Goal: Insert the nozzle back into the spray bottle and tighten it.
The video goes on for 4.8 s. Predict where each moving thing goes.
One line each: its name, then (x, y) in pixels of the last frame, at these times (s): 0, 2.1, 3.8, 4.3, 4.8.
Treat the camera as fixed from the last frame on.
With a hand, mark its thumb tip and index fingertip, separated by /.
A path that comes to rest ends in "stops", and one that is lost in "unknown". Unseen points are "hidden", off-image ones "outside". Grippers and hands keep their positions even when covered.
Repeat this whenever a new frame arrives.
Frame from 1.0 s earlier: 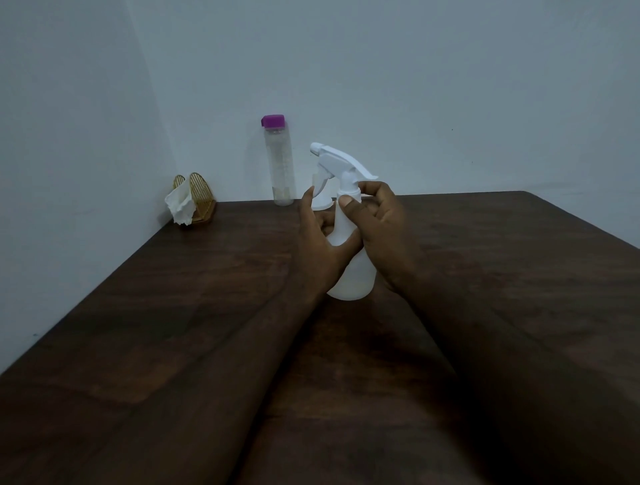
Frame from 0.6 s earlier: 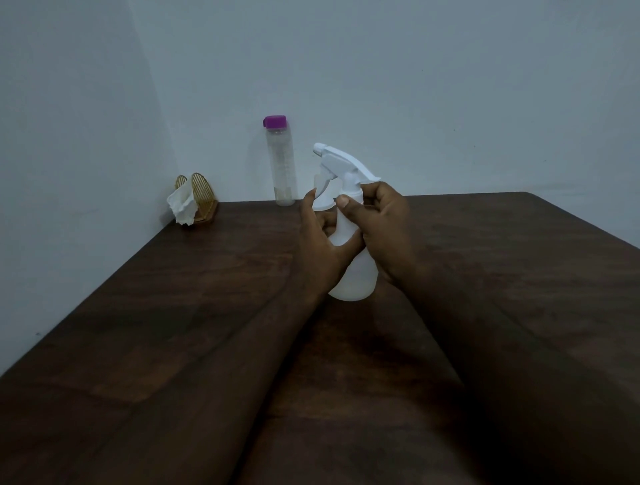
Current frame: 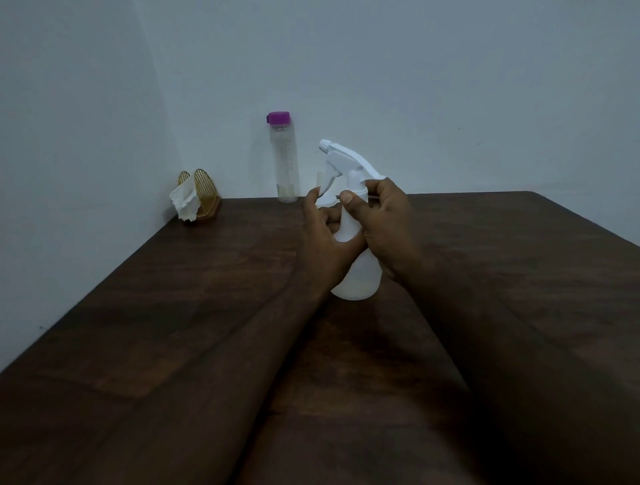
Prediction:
white plastic spray bottle: (354, 232) (359, 233) (361, 247) (391, 310) outside
right hand: (342, 191)/(351, 186) (335, 196)/(340, 210) (345, 220)/(356, 227) (349, 265)/(377, 254) (415, 457)/outside

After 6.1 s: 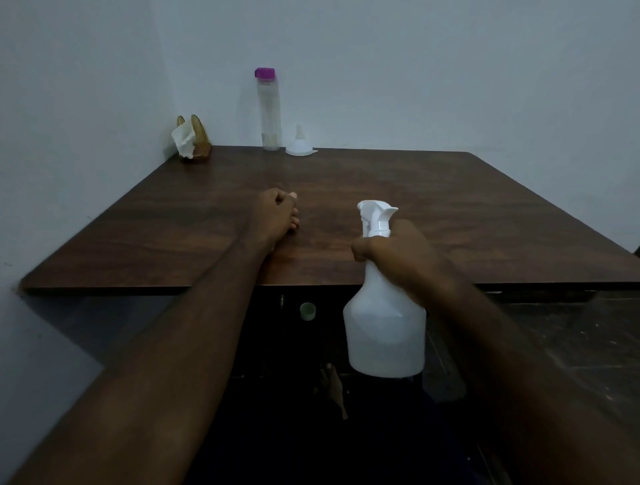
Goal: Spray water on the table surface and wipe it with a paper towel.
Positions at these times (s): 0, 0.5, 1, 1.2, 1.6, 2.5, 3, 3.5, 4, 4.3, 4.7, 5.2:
white plastic spray bottle: (383, 298) (392, 304) (393, 314) (394, 314) (395, 316) (398, 320) (402, 324) (404, 329) (409, 333) (407, 305) (389, 208) (374, 187)
left hand: (291, 191)/(294, 202) (291, 192)/(295, 202) (292, 193)/(298, 203) (291, 193)/(296, 202) (292, 193)/(297, 203) (292, 193)/(297, 202) (293, 194)/(297, 203) (291, 194)/(296, 204) (292, 195)/(297, 205) (296, 195)/(299, 205) (306, 201)/(304, 207) (318, 209)/(314, 211)
right hand: (358, 251)/(361, 246) (363, 249)/(368, 237) (366, 262)/(364, 229) (369, 264)/(363, 217) (370, 269)/(364, 225) (374, 269)/(367, 221) (375, 272)/(366, 228) (378, 274)/(368, 226) (380, 277)/(367, 229) (374, 250)/(365, 203) (371, 168)/(374, 160) (361, 161)/(361, 144)

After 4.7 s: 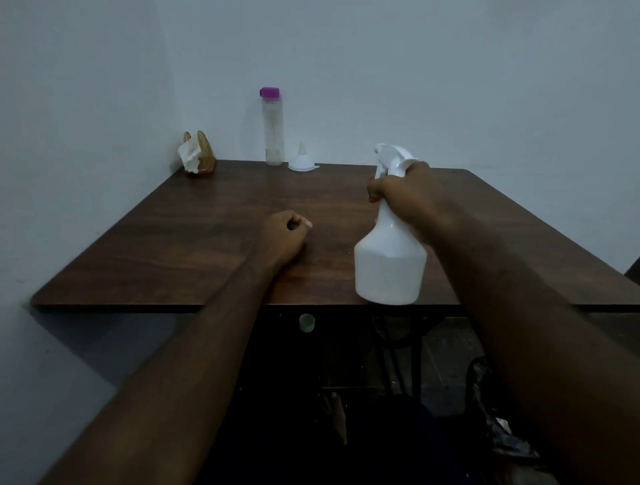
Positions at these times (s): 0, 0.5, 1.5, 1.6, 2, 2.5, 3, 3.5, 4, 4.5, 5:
white plastic spray bottle: (390, 233) (376, 212) (417, 172) (420, 166) (426, 170) (426, 170) (433, 165) stops
left hand: (309, 220)/(308, 226) (321, 229)/(317, 230) (350, 204)/(348, 203) (349, 205)/(347, 205) (344, 203)/(342, 205) (342, 207)/(338, 210) (333, 207)/(329, 211) (333, 207)/(331, 212) (325, 200)/(324, 207) (241, 181)/(243, 191) (195, 158)/(190, 158)
right hand: (373, 193)/(376, 185) (363, 185)/(363, 168) (406, 156)/(414, 154) (411, 151)/(419, 148) (421, 158)/(427, 153) (422, 181)/(440, 176) (409, 184)/(438, 174) (415, 183)/(446, 175) (377, 192)/(392, 194) (258, 184)/(268, 194) (194, 151)/(204, 165)

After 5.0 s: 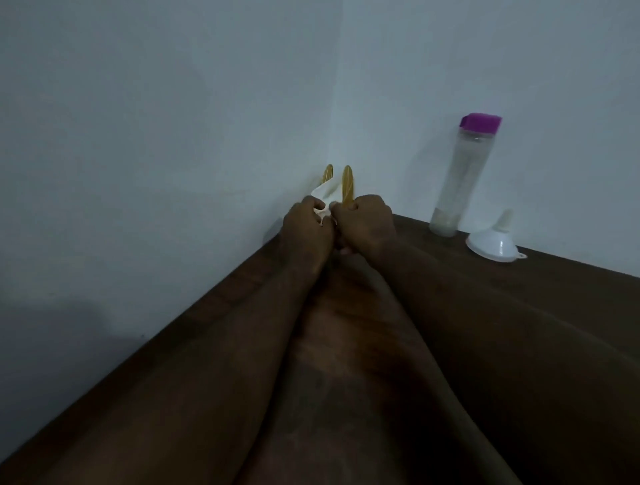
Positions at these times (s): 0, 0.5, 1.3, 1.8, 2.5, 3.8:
white paper towel: (325, 195) (328, 203) (555, 350) outside outside outside
left hand: (330, 212)/(322, 207) (331, 228)/(324, 215) (515, 302)/(506, 324) (635, 470)/(558, 433) (496, 312)/(487, 350) (455, 288)/(472, 329)
right hand: (332, 200)/(339, 223) (338, 196)/(351, 210) (611, 285)/(611, 301) outside outside/(531, 426) outside/(631, 459)

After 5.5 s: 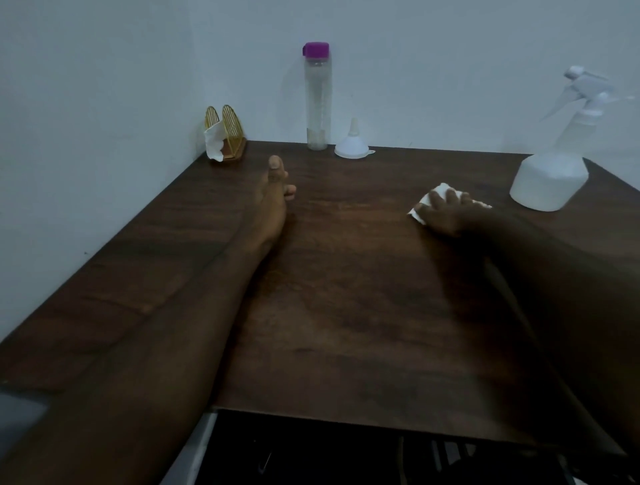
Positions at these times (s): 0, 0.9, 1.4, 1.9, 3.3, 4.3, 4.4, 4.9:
white paper towel: (446, 204) (508, 252) (436, 220) (378, 195) (573, 294) (356, 207) (421, 208) (353, 290)
left hand: (273, 151)/(293, 172) (307, 162)/(330, 179) unknown
right hand: (417, 214)/(426, 198) (467, 261)/(477, 239) unknown

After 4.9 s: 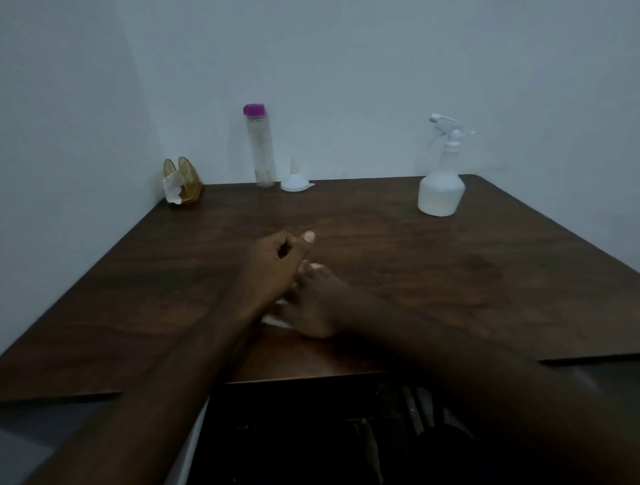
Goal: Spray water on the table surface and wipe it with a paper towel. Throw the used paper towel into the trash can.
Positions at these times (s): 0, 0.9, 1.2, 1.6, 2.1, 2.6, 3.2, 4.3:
white paper towel: (298, 295) (437, 298) (448, 295) (632, 353) outside outside (577, 464) hidden
left hand: (310, 231)/(307, 255) (443, 270)/(438, 284) (434, 267)/(427, 277) (616, 353)/outside outside outside/(562, 476) (570, 468)/(536, 427) outside
right hand: (273, 307)/(281, 287) (521, 289)/(496, 288) (477, 266)/(457, 274) outside/(628, 324) outside outside (605, 466)/(613, 459) (583, 477)/outside

